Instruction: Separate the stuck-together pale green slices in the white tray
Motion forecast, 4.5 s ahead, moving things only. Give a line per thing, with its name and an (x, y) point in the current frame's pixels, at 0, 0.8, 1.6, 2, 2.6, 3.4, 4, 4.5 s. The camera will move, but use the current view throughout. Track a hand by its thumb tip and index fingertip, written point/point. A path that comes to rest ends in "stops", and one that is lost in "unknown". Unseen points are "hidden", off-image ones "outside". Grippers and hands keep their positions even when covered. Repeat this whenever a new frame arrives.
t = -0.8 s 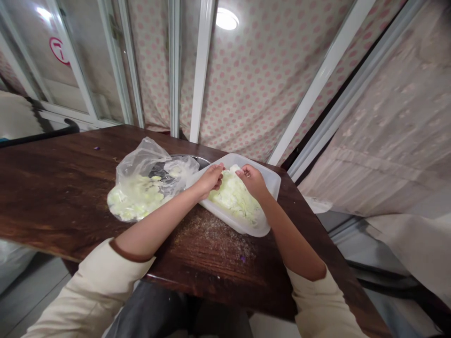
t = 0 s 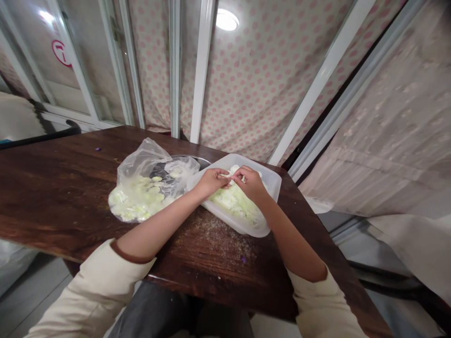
right hand: (233, 177)/(235, 181) (233, 176)/(242, 182) (243, 168)/(247, 169) (242, 170)/(244, 168) (236, 175)/(236, 171) (232, 180)/(233, 171) (235, 178)/(237, 180) (234, 178)/(233, 175)

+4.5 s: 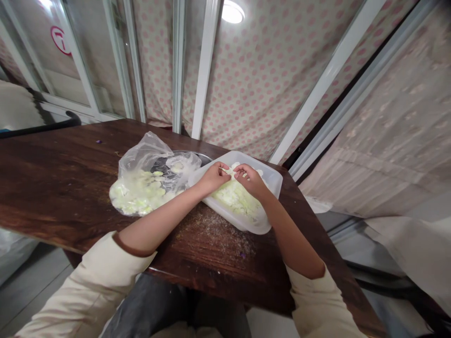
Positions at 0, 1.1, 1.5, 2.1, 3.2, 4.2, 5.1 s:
stack of pale green slices: hidden hidden hidden (213, 165) (224, 181) (226, 178) (227, 181)
right hand: (236, 175)/(235, 172) (243, 167)/(246, 171) (242, 168)/(244, 173) (240, 171)/(243, 177) (226, 185)/(227, 183) (230, 179)/(228, 177) (232, 179)/(237, 188)

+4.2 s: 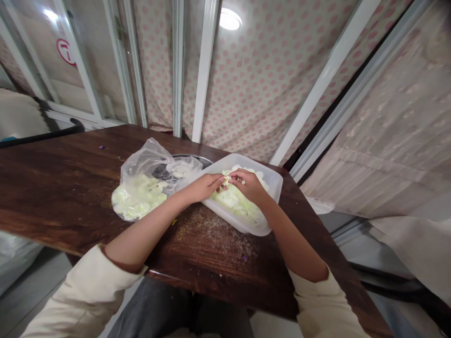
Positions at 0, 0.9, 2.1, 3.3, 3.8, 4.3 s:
left hand: (227, 181)/(228, 188) (227, 184)/(218, 192) (232, 179)/(233, 182) (229, 180)/(228, 180) (226, 182)/(225, 176) (220, 185)/(223, 178)
right hand: (230, 181)/(228, 179) (232, 180)/(237, 189) (235, 177)/(237, 186) (227, 187)/(235, 188) (234, 174)/(239, 178) (235, 176)/(235, 178)

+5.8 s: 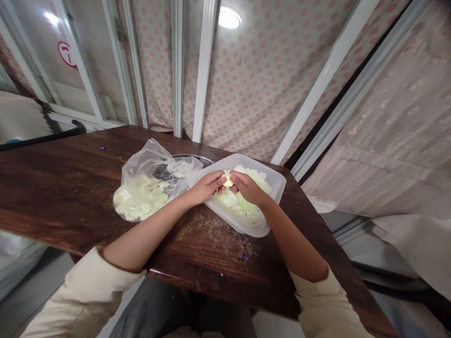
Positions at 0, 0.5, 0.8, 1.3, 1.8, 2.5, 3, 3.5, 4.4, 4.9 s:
right hand: (231, 176)/(233, 187) (229, 176)/(233, 181) (232, 174)/(236, 181) (229, 176)/(233, 185) (231, 175)/(236, 183) (232, 174)/(237, 182) (230, 176)/(234, 185) (227, 179)/(233, 187) (227, 179)/(235, 186) (234, 173)/(241, 180)

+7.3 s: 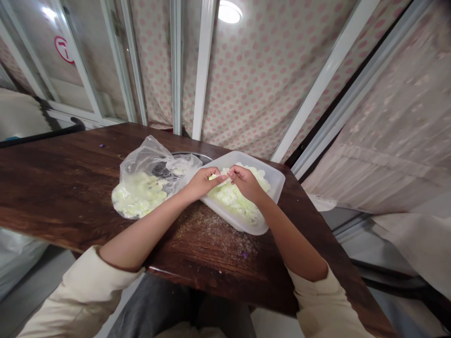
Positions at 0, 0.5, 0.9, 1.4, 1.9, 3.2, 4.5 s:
left hand: (227, 176)/(218, 183) (226, 176)/(218, 183) (226, 175)/(225, 183) (222, 177)/(220, 170) (228, 180)/(221, 170) (228, 178)/(216, 170) (229, 180)/(215, 171)

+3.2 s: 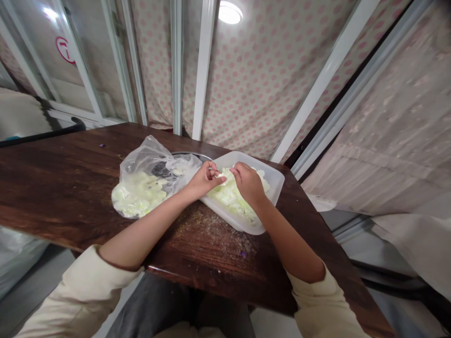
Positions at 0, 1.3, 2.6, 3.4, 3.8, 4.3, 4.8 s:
right hand: (233, 169)/(235, 177) (229, 173)/(232, 182) (228, 174)/(232, 181) (226, 178)/(231, 184) (232, 172)/(237, 180) (227, 176)/(234, 182) (231, 173)/(237, 180)

